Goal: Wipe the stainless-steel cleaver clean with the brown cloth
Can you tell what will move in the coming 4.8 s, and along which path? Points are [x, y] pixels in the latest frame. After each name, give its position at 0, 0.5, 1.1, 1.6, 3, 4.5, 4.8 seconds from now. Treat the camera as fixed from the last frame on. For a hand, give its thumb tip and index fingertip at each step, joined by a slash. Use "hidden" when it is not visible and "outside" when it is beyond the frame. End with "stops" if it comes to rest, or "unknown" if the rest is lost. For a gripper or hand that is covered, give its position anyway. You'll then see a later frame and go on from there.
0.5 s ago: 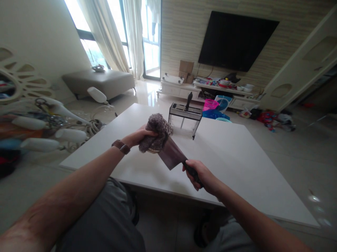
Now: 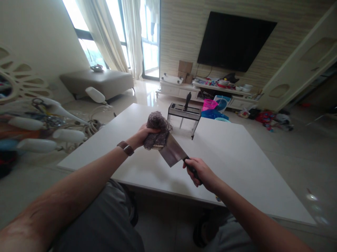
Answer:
stainless-steel cleaver: [175, 152] [179, 141] [181, 143] [180, 135] [185, 132] stops
brown cloth: [156, 130] [155, 125] [167, 133] [161, 127] [172, 141] [169, 139] [169, 140]
left hand: [161, 131]/[160, 125] [158, 123]/[163, 122] [170, 130]/[172, 128] [164, 123]/[168, 122] [178, 141]/[177, 134] [175, 141]/[174, 131] [175, 141]/[174, 131]
right hand: [185, 159]/[185, 167] [186, 156]/[186, 160] [178, 160]/[180, 160] [182, 153]/[184, 157] [181, 153]/[184, 154] [181, 157]/[185, 155] [180, 158]/[185, 155]

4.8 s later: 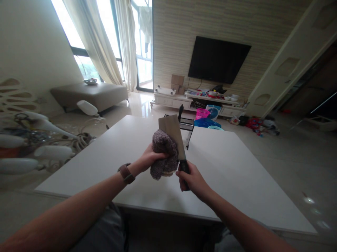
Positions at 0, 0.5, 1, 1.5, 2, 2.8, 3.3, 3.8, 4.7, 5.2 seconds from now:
stainless-steel cleaver: [179, 145] [179, 145] [179, 145] [179, 145] [175, 151] [173, 146] [173, 147] [169, 150] [166, 151] [178, 141]
brown cloth: [164, 154] [164, 154] [164, 154] [161, 153] [159, 147] [132, 128] [149, 138] [141, 132] [144, 134] [165, 149]
left hand: [170, 155]/[169, 144] [170, 155]/[169, 144] [170, 155]/[169, 144] [167, 156]/[168, 143] [163, 146]/[163, 141] [131, 124]/[136, 120] [150, 133]/[155, 132] [145, 129]/[147, 126] [146, 129]/[149, 126] [165, 143]/[170, 142]
right hand: [176, 173]/[181, 169] [176, 172]/[180, 170] [176, 172]/[180, 170] [177, 172]/[181, 170] [174, 177]/[178, 173] [188, 157]/[185, 167] [180, 168]/[185, 167] [176, 173]/[180, 176] [170, 175]/[175, 180] [175, 168]/[177, 173]

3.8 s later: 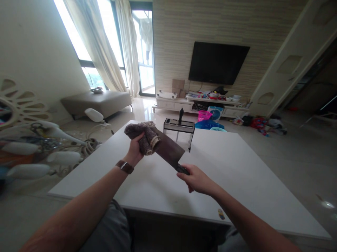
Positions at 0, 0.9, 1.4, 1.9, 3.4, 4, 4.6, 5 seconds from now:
stainless-steel cleaver: [170, 153] [168, 153] [179, 143] [170, 151] [171, 151] [173, 151] [180, 166] [180, 163]
brown cloth: [144, 136] [147, 138] [167, 152] hidden [154, 141] [148, 139] [159, 156] [160, 152]
left hand: [147, 133]/[149, 131] [148, 133]/[151, 130] [166, 146]/[171, 144] unknown
right hand: [177, 174]/[181, 177] [172, 177]/[176, 181] [176, 169]/[179, 174] [171, 174]/[175, 179] [173, 174]/[177, 179] [183, 172]/[187, 176] [194, 185]/[195, 187] [193, 181]/[196, 182]

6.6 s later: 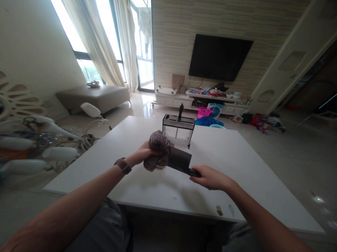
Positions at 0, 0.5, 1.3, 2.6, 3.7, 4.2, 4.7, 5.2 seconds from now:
stainless-steel cleaver: [179, 160] [177, 163] [176, 168] [176, 166] [176, 162] [175, 161] [173, 162] [174, 158]
brown cloth: [158, 150] [157, 155] [156, 164] [157, 163] [157, 161] [155, 156] [153, 158] [151, 154]
left hand: [164, 154]/[164, 145] [164, 156]/[163, 151] [164, 161]/[162, 159] [164, 160]/[162, 158] [163, 157]/[162, 156] [160, 153]/[160, 153] [159, 157]/[160, 154] [156, 152]/[158, 150]
right hand: [191, 179]/[196, 181] [189, 179]/[192, 180] [188, 180]/[190, 182] [186, 177]/[189, 176] [184, 173]/[191, 174] [185, 170]/[190, 171] [186, 170]/[191, 168] [187, 167]/[192, 166]

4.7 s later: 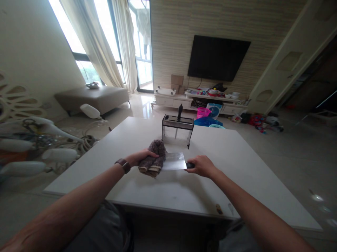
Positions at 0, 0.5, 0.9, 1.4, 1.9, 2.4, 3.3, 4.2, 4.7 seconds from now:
stainless-steel cleaver: [173, 162] [173, 158] [170, 163] [169, 161] [166, 168] [160, 175] [160, 186] [160, 189] [160, 190]
brown cloth: [153, 158] [151, 154] [150, 151] [149, 149] [152, 153] [154, 152] [154, 159] stops
left hand: [159, 157]/[160, 154] [157, 153]/[158, 151] [156, 151]/[157, 150] [154, 150]/[156, 148] [157, 154]/[158, 152] [157, 154]/[159, 151] [156, 160]/[160, 155] stops
right hand: [186, 170]/[190, 168] [186, 167]/[192, 166] [186, 168]/[191, 166] [187, 167]/[192, 165] [186, 171]/[190, 169] [183, 174]/[188, 171] [184, 182]/[189, 178] [184, 185]/[190, 180] [184, 186]/[191, 182]

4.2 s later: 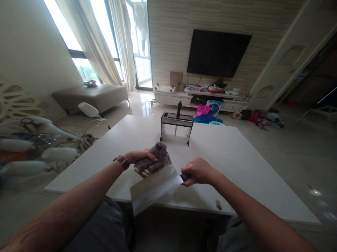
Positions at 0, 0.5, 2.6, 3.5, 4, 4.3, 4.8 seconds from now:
stainless-steel cleaver: [160, 186] [160, 188] [164, 150] [175, 138] [173, 141] [177, 139] [174, 142]
brown cloth: [154, 160] [154, 158] [152, 162] [158, 150] [156, 149] [160, 147] [165, 145]
left hand: [157, 161]/[161, 156] [157, 159]/[161, 154] [158, 152]/[161, 150] [162, 148]/[167, 147] [161, 145]/[166, 144] [160, 143]/[165, 143] [165, 142]/[168, 139]
right hand: [184, 182]/[189, 177] [184, 183]/[190, 179] [183, 166]/[186, 165] [189, 150]/[183, 161] [187, 152]/[183, 164] [187, 151]/[183, 161] [180, 155]/[176, 166]

